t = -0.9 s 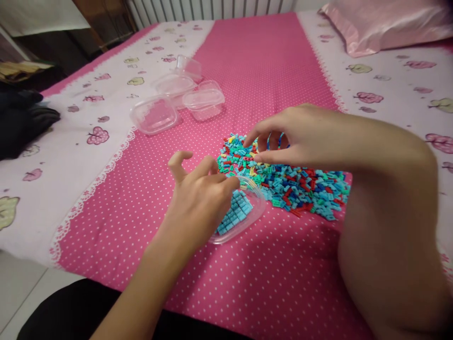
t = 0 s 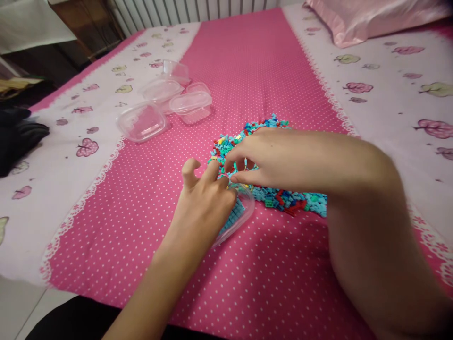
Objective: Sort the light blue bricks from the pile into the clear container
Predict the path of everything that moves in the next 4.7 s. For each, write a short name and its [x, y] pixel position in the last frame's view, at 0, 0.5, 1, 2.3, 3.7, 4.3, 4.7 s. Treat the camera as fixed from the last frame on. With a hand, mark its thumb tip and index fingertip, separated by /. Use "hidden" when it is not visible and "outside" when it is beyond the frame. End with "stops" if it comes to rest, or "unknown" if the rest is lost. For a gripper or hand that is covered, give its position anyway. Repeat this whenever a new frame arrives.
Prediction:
clear plastic container with light blue bricks: [231, 215] [231, 215] [231, 215] [218, 203] [220, 204] [217, 206] [221, 219]
left hand: [224, 189]/[229, 203] [221, 188]/[225, 201] [220, 192]/[224, 201] [215, 228]/[181, 192] [214, 230]/[183, 195] [211, 230]/[184, 187] [200, 240]/[179, 174]
right hand: [235, 174]/[244, 180] [233, 173]/[243, 180] [232, 173]/[238, 178] [334, 198]/[387, 170] [337, 197]/[357, 167] [341, 201]/[356, 171] [264, 136]/[259, 135]

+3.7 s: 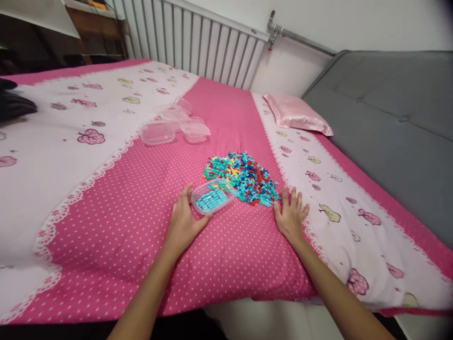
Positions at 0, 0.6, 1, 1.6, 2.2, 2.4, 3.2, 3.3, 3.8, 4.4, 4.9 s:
small light blue brick: hidden hidden hidden [244, 189] [232, 180] [232, 179] [229, 185] [228, 187] hidden hidden hidden
left hand: [209, 212]/[192, 185] [206, 212]/[194, 180] [198, 218]/[192, 172] unknown
right hand: [276, 201]/[284, 186] [277, 202]/[284, 188] [246, 159]/[242, 159] [245, 189]/[243, 189] [229, 177]/[233, 180] [227, 179]/[237, 180] [227, 187]/[233, 180] [229, 189]/[234, 180] [232, 182]/[236, 178] [230, 183]/[234, 181] [238, 180]/[237, 180]

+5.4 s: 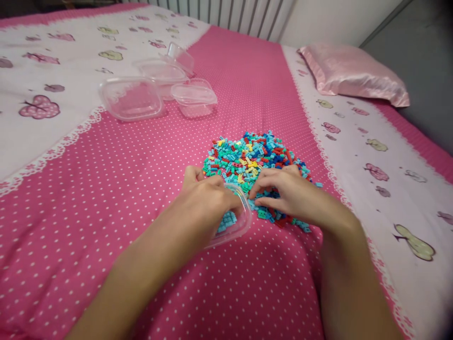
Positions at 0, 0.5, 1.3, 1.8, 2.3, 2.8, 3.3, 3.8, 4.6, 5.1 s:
small light blue brick: hidden [251, 206] [242, 193] [238, 197] hidden hidden hidden hidden hidden hidden
left hand: [230, 202]/[237, 219] [231, 206]/[236, 222] [237, 191]/[240, 194] [231, 193]/[237, 197] [229, 192]/[224, 201] [231, 194]/[224, 209] [229, 199]/[228, 207] [228, 213]/[228, 213] [241, 204]/[227, 220] [224, 184]/[222, 200]
right hand: [254, 202]/[252, 203] [251, 208]/[254, 208] [243, 195]/[249, 197] [239, 196]/[245, 200] [242, 190]/[245, 185] [245, 180]/[238, 178] [250, 178]/[241, 178] [249, 178]/[240, 179] [250, 179]/[243, 180] [248, 208]/[247, 205]

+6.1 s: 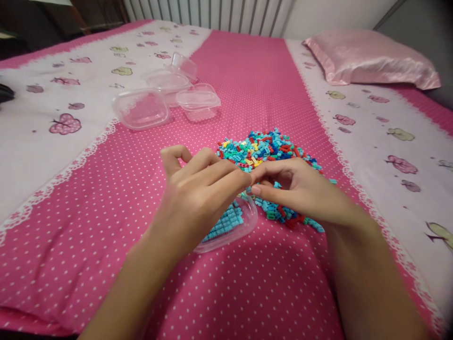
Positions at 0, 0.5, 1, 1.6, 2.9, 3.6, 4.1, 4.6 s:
left hand: [246, 179]/[243, 190] [241, 190]/[243, 193] [241, 204]/[229, 215] [237, 209]/[232, 212] [238, 209]/[237, 209] [235, 191]/[234, 195] [228, 186]/[232, 192] [229, 189]/[230, 195]
right hand: [246, 189]/[249, 195] [244, 196]/[243, 201] [245, 183]/[242, 179] [246, 182]/[242, 180] [247, 181]/[242, 180] [247, 198]/[244, 190] [256, 178]/[249, 167] [262, 202]/[262, 203]

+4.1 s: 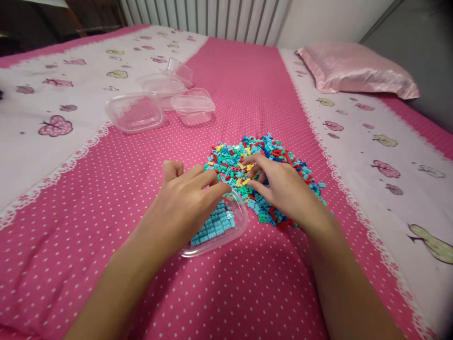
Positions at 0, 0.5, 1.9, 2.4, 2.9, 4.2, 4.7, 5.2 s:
left hand: [220, 191]/[224, 197] [221, 193]/[222, 199] [224, 198]/[226, 204] [227, 199]/[231, 206] [224, 198]/[231, 206] [222, 196]/[226, 205] [198, 181]/[203, 180] [198, 197]/[199, 200]
right hand: [248, 183]/[242, 172] [254, 206]/[255, 207] [241, 182]/[233, 164] [242, 182]/[232, 165] [239, 184]/[229, 172] [247, 180]/[240, 174] [249, 202]/[245, 200] [250, 196]/[241, 195]

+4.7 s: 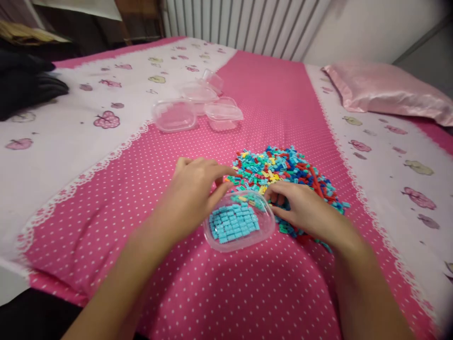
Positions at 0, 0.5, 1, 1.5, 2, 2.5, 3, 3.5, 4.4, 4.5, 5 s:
small light blue brick: hidden hidden hidden [271, 189] [244, 196] hidden hidden hidden hidden hidden hidden
left hand: [226, 179]/[229, 179] [224, 194]/[224, 197] [225, 191]/[226, 194] [228, 191]/[227, 193] [241, 198]/[243, 198] [218, 226]/[208, 232] [214, 219]/[204, 235] [222, 219]/[213, 233] [227, 210]/[212, 225] [226, 206]/[213, 218] [228, 187]/[223, 187]
right hand: [267, 206]/[264, 203] [270, 200]/[261, 198] [275, 196]/[267, 203] [273, 192]/[268, 191] [242, 198]/[248, 202] [254, 183]/[252, 194] [258, 181]/[257, 194] [255, 183]/[257, 194] [261, 179]/[262, 190] [264, 179]/[265, 187] [273, 201]/[270, 203]

